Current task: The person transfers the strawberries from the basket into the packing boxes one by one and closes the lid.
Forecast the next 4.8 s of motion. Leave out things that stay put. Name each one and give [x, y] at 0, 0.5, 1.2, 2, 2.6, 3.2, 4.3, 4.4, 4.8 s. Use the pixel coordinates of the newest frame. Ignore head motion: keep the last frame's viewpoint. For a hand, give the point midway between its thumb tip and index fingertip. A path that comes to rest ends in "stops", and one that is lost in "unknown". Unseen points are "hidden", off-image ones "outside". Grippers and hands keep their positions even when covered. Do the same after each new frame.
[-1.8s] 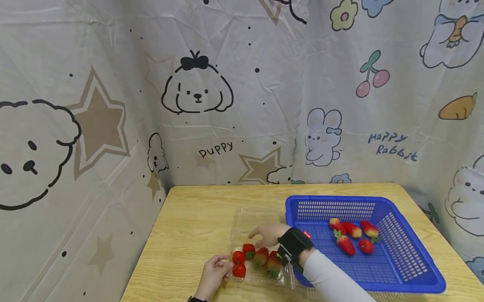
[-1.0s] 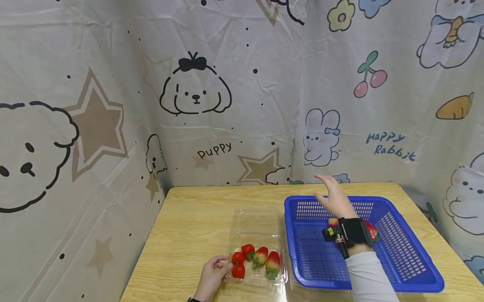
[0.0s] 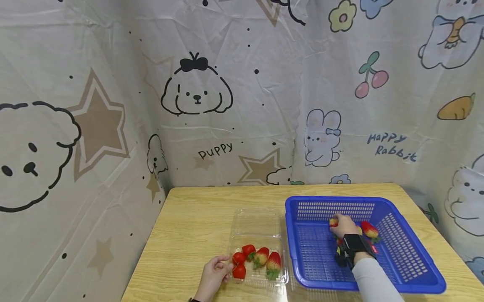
red strawberry with pale top: [334, 223] [331, 224] [332, 215] [287, 201] [261, 233] [258, 249] [265, 251] stops
right hand: [324, 220] [321, 223] [320, 215] [274, 198] [252, 231] [255, 250] [250, 238] [252, 229] [273, 191]

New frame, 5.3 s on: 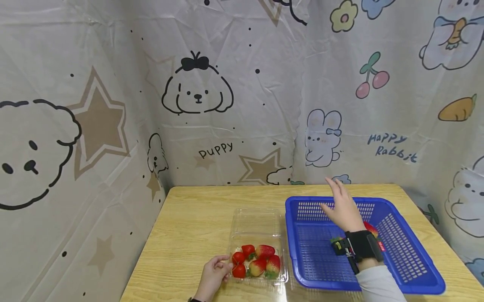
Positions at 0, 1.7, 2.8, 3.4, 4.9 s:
large strawberry with green leaves: hidden hidden [278, 209] [253, 239] [252, 252]

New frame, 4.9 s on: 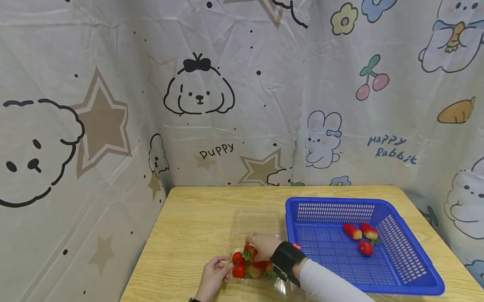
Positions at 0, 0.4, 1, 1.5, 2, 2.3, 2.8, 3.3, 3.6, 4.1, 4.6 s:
slender strawberry with pale top: [352, 232] [352, 232] [352, 232] [349, 229] [347, 228] [347, 227] [340, 208] [299, 191] [270, 199] [246, 231] [242, 249]
right hand: [247, 248] [266, 198] [328, 181] [339, 217] [337, 226] [337, 225] [328, 210] [286, 190] [259, 199] [237, 229] [234, 247]

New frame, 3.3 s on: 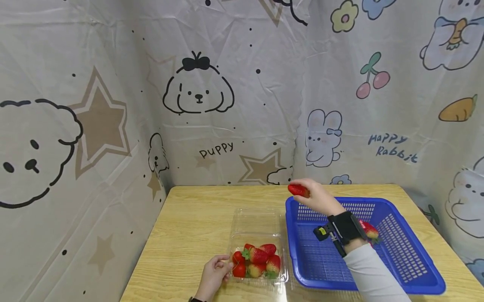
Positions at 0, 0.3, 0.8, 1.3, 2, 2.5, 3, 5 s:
slender strawberry with pale top: [299, 190] [270, 199] [246, 230] [242, 249] stops
right hand: [286, 189] [258, 198] [237, 229] [234, 247] [233, 246] [249, 213] [311, 179] [344, 229]

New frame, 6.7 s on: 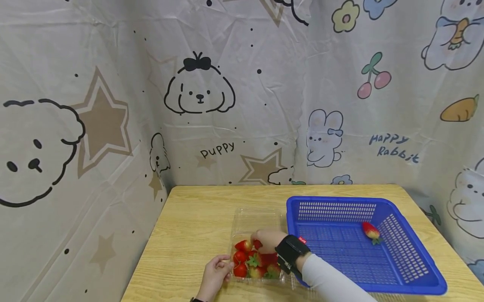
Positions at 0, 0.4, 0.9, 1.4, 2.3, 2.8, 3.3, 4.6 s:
red and yellow leafy strawberry: [371, 231] [371, 231] [371, 231] [371, 231] hidden hidden [366, 228] [358, 225]
right hand: [250, 244] [249, 247] [248, 246] [248, 244] [325, 176] [356, 207] [354, 227] [348, 228]

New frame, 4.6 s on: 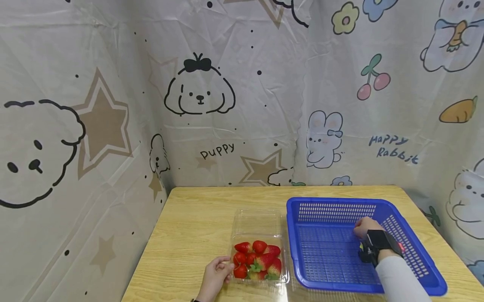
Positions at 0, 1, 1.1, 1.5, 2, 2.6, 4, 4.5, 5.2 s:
red and yellow leafy strawberry: [358, 226] [274, 205] [266, 212] [245, 239] [240, 251] [240, 254] [245, 252] stops
right hand: [348, 229] [264, 203] [257, 210] [238, 236] [234, 248] [235, 252] [256, 203] [260, 212] [261, 208]

